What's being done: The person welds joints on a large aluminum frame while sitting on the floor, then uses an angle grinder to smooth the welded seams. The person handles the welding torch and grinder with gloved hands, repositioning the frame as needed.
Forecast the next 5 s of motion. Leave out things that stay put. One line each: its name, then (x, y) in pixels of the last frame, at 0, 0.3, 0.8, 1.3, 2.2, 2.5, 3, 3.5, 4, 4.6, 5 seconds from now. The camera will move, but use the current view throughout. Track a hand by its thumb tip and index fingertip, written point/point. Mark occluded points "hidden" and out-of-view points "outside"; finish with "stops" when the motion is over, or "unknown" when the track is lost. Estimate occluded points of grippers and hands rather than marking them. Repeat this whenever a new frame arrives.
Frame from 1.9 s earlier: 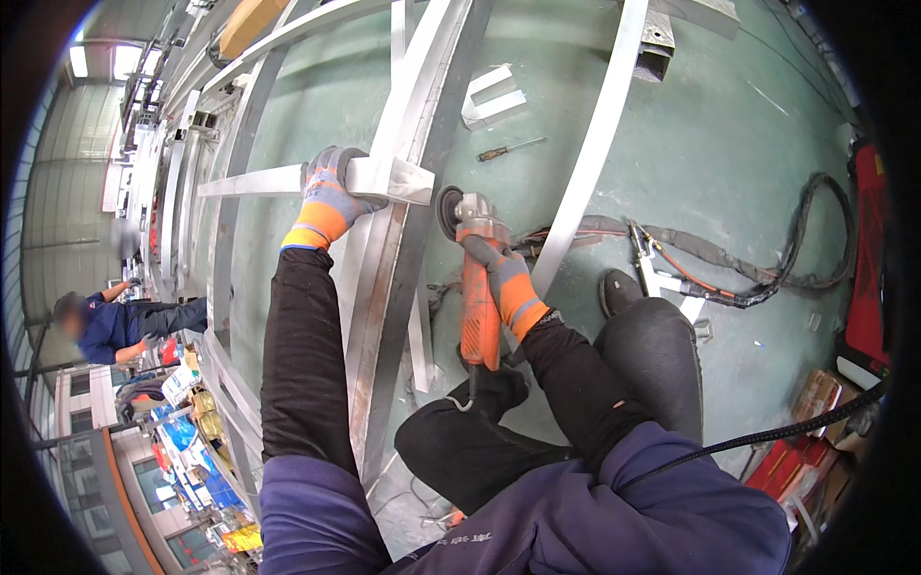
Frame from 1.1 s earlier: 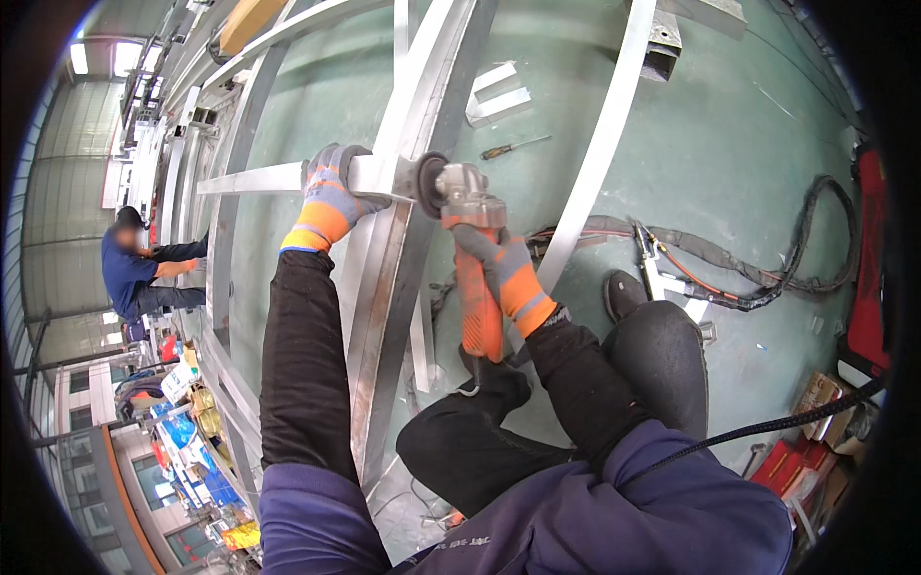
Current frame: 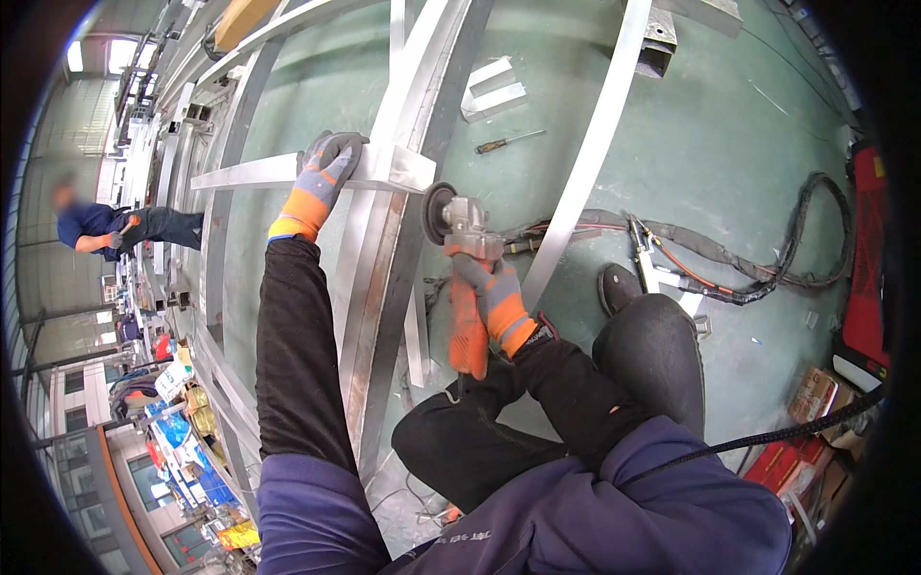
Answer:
orange angle grinder: (468, 276) (459, 273) (477, 277) (472, 273) (473, 273) (451, 269) (465, 269) (482, 273) (485, 270) (479, 258) (485, 271)
right hand: (459, 260)/(460, 255) (447, 265)/(453, 254) (465, 263)/(467, 256) (464, 263)/(465, 258) (462, 262)/(460, 260) (437, 271)/(442, 251) (455, 265)/(460, 250) (465, 264)/(470, 255) (472, 250)/(474, 250) (462, 254)/(469, 238) (470, 255)/(472, 253)

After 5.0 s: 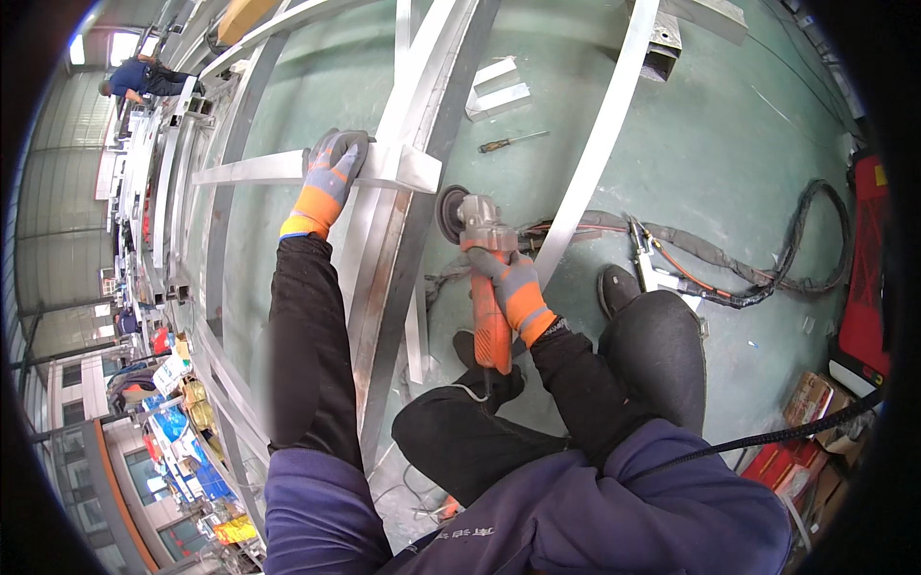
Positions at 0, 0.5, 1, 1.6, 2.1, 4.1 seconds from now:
orange angle grinder: (486, 270) (481, 260) (478, 248) (487, 255) (482, 258) (470, 243)
right hand: (472, 254)/(474, 252) (470, 242)/(471, 236) (465, 230)/(468, 228) (476, 229)/(475, 234) (473, 233)/(471, 235) (460, 239)/(465, 222)

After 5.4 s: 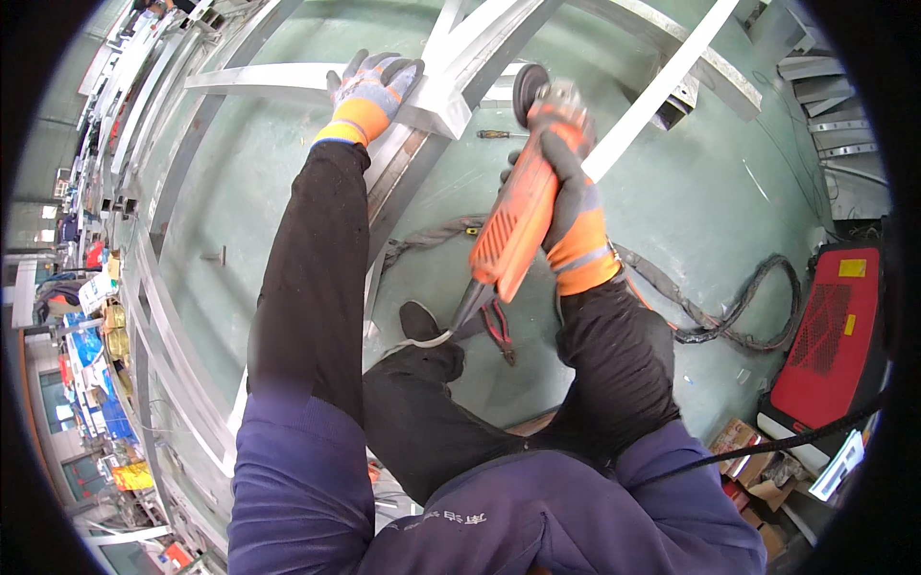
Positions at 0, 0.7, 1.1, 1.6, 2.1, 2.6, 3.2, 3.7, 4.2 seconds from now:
orange angle grinder: (535, 180) (564, 182) (538, 176) (483, 182) (467, 179) (437, 204) (424, 197) (407, 201) (435, 186)
left hand: (405, 80)/(390, 65) (422, 164)/(394, 137) (393, 191)/(363, 165) (505, 186)/(488, 168) (461, 171)/(466, 159) (472, 220)/(456, 193) (430, 198)/(435, 182) (403, 201)/(423, 177) (411, 182)/(440, 162)
right hand: (551, 140)/(527, 147) (586, 137)/(549, 139) (556, 139)/(524, 147) (484, 184)/(468, 161) (464, 175)/(440, 154) (409, 208)/(438, 190) (403, 208)/(425, 177) (379, 197)/(416, 178) (394, 178)/(432, 159)

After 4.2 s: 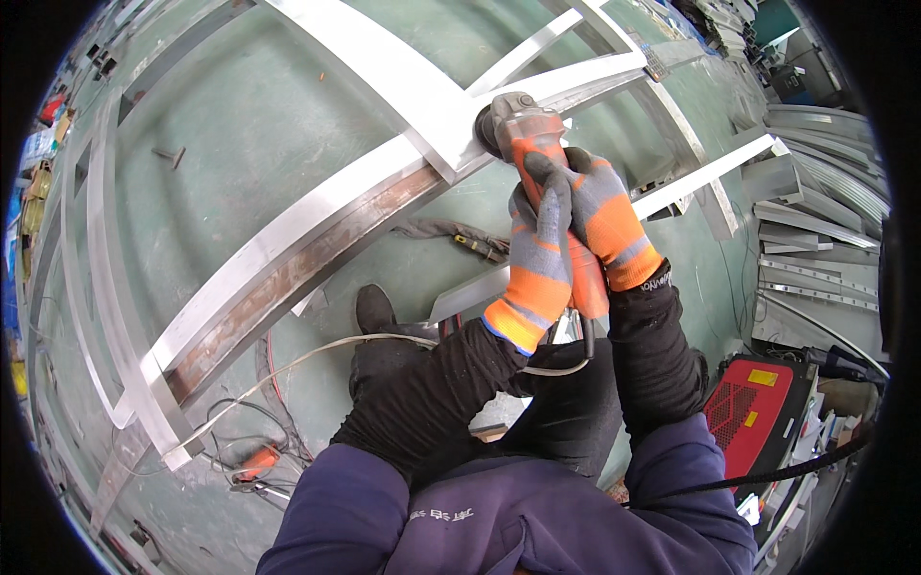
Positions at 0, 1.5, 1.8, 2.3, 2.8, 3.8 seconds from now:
orange angle grinder: (547, 194) (567, 205) (526, 224) (562, 216) (484, 238) (512, 252)
left hand: (548, 182)/(550, 175) (570, 216)/(565, 201) (534, 238)/(541, 219) (577, 222)/(559, 209) (507, 259)/(471, 230) (446, 226)/(441, 225)
right hand: (525, 169)/(540, 168) (558, 196)/(561, 192) (515, 223)/(517, 209) (545, 219)/(556, 204) (468, 236)/(458, 232) (524, 235)/(512, 226)

